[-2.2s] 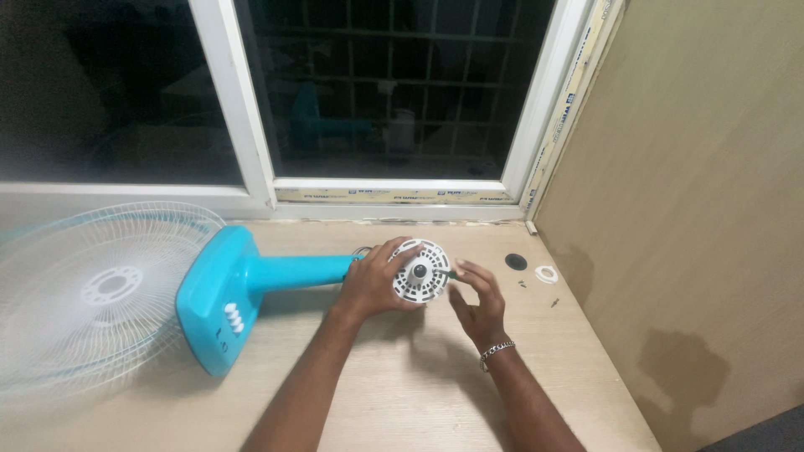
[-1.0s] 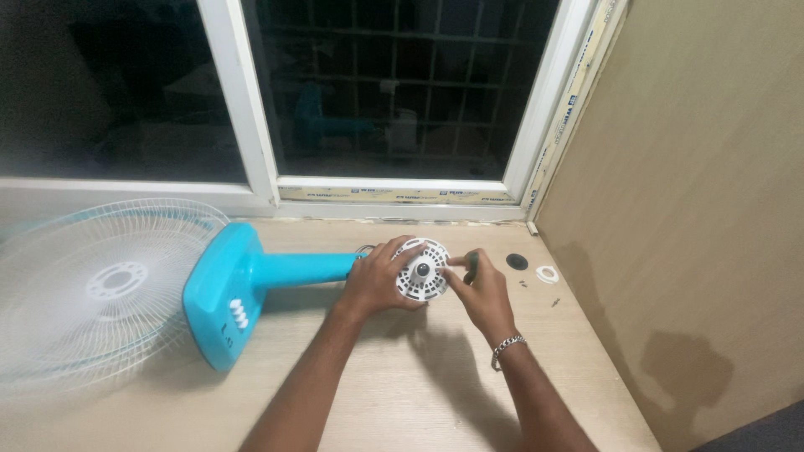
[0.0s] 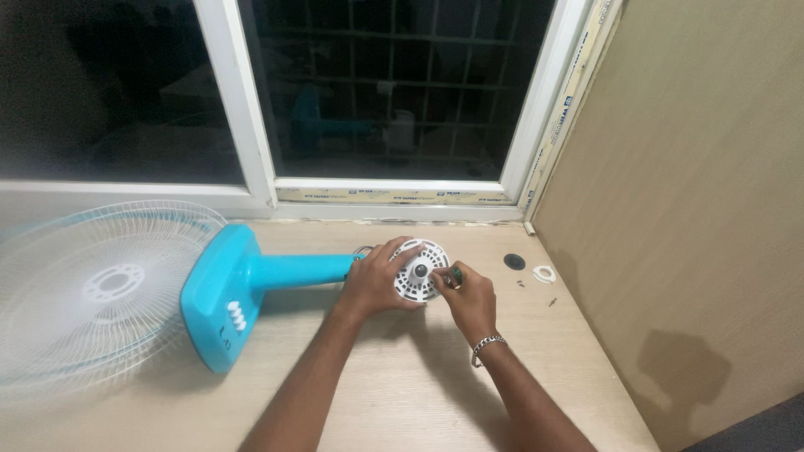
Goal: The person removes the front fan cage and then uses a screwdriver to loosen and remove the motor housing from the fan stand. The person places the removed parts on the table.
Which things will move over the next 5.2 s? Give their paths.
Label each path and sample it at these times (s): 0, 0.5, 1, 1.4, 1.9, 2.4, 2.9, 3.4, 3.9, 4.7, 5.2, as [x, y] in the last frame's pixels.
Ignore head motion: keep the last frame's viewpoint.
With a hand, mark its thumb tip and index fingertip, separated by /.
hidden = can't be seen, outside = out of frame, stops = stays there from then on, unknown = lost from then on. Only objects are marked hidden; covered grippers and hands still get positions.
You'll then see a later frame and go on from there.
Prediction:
green-handled screwdriver: [454, 274] [454, 271] [489, 262] [539, 255] [542, 274] [544, 256] [460, 275] [444, 296] [446, 301] [487, 278] [468, 291]
small metal screw: hidden [433, 272] [462, 258] [517, 258] [524, 281] stops
left hand: [421, 308]/[421, 247] [419, 308]/[424, 247] [421, 309]/[423, 247] [421, 311]/[423, 249] [419, 314]/[423, 249] [422, 317]/[423, 260] [414, 310]/[409, 272] [398, 308]/[410, 269] [406, 311]/[406, 263] [419, 308]/[396, 253] [421, 307]/[399, 257]
right hand: [431, 277]/[438, 276] [433, 274]/[444, 276] [465, 263]/[471, 266] [518, 257]/[530, 266] [523, 282]/[539, 285] [527, 252]/[533, 256] [440, 279]/[453, 275] [431, 301]/[427, 297] [440, 306]/[433, 305] [482, 277]/[473, 267] [458, 297]/[460, 285]

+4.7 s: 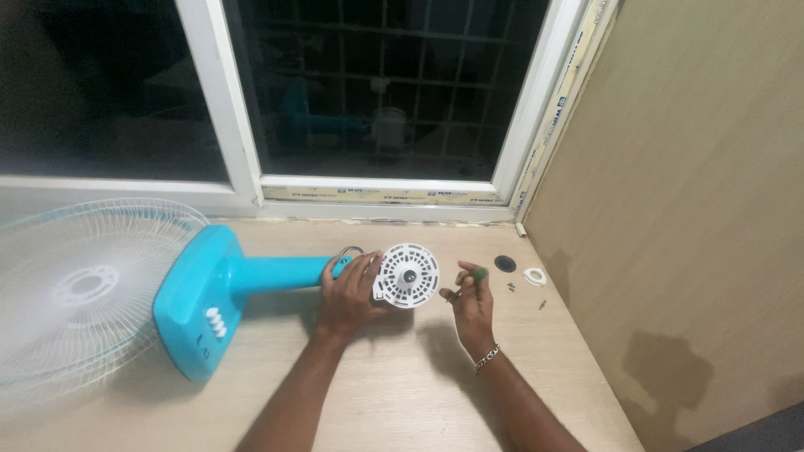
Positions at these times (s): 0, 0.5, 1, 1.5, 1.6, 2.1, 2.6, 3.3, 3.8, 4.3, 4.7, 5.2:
green-handled screwdriver: [472, 280] [453, 294] [439, 301] [435, 300] [431, 300] [424, 294] [422, 293] [430, 284] [429, 284] [432, 282] [432, 282] [424, 286]
right hand: [468, 279]/[459, 269] [442, 300]/[445, 288] [424, 303]/[431, 292] [420, 304]/[426, 290] [415, 305]/[423, 289] [412, 301]/[420, 283] [414, 300]/[412, 286] [419, 292]/[431, 270] [419, 291]/[431, 272] [423, 289]/[438, 271] [422, 289]/[437, 271] [412, 288]/[421, 274]

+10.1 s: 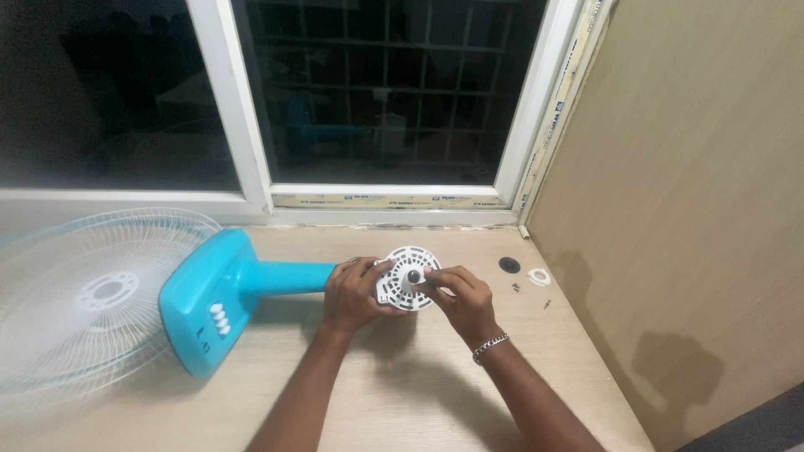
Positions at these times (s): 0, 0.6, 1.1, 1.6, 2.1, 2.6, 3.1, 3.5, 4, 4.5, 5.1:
right hand: [420, 287]/[426, 274] [423, 291]/[422, 272] [418, 290]/[413, 273] [421, 291]/[419, 278] [421, 295]/[421, 276] [422, 293]/[416, 278] [419, 293]/[412, 270] [420, 294]/[415, 273] [417, 301]/[407, 284] [426, 285]/[425, 260] [425, 288]/[421, 273]

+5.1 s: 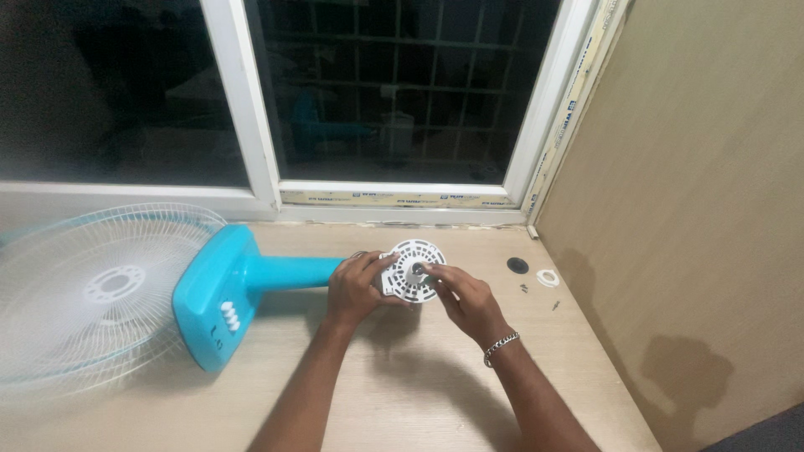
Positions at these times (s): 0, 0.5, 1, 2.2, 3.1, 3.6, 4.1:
green-handled screwdriver: [432, 277] [432, 278] [430, 278] [432, 324] [453, 298] [459, 279] [464, 271]
left hand: [413, 308]/[394, 258] [412, 309]/[394, 257] [411, 307]/[393, 257] [403, 316]/[399, 259] [411, 297]/[388, 272] [411, 290]/[392, 269] [402, 307]/[395, 272]
right hand: [431, 285]/[428, 270] [432, 288]/[428, 268] [434, 288]/[427, 270] [427, 329]/[427, 316] [436, 293]/[438, 300] [442, 290]/[438, 283] [457, 277]/[454, 252]

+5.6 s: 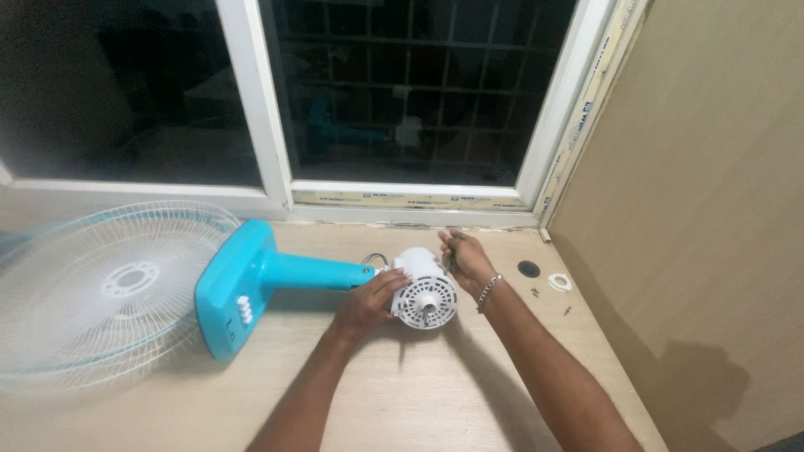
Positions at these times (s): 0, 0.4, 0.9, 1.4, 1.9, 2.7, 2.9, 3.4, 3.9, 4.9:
turquoise fan stand with white motor: [320, 274] [322, 275] [325, 269] [325, 267] [326, 267] [326, 262] [323, 262] [321, 260] [324, 258] [328, 257]
green-handled screwdriver: [447, 257] [449, 254] [454, 265] [456, 282] [485, 269] [482, 276] [478, 283] [470, 289] [487, 260] [463, 301]
left hand: [404, 315]/[409, 278] [404, 316]/[412, 276] [410, 322]/[416, 286] [393, 301]/[410, 284] [412, 325]/[421, 285] [411, 320]/[419, 258] [421, 321]/[418, 255] [421, 320]/[418, 260] [428, 309]/[425, 251] [421, 336]/[438, 284]
right hand: [447, 236]/[445, 230] [443, 241]/[443, 228] [471, 237]/[461, 251] [474, 260]/[471, 279] [499, 227]/[498, 243] [500, 256]/[494, 265] [496, 263]/[492, 271] [485, 267]/[480, 277] [460, 260]/[473, 249] [440, 310]/[446, 291]

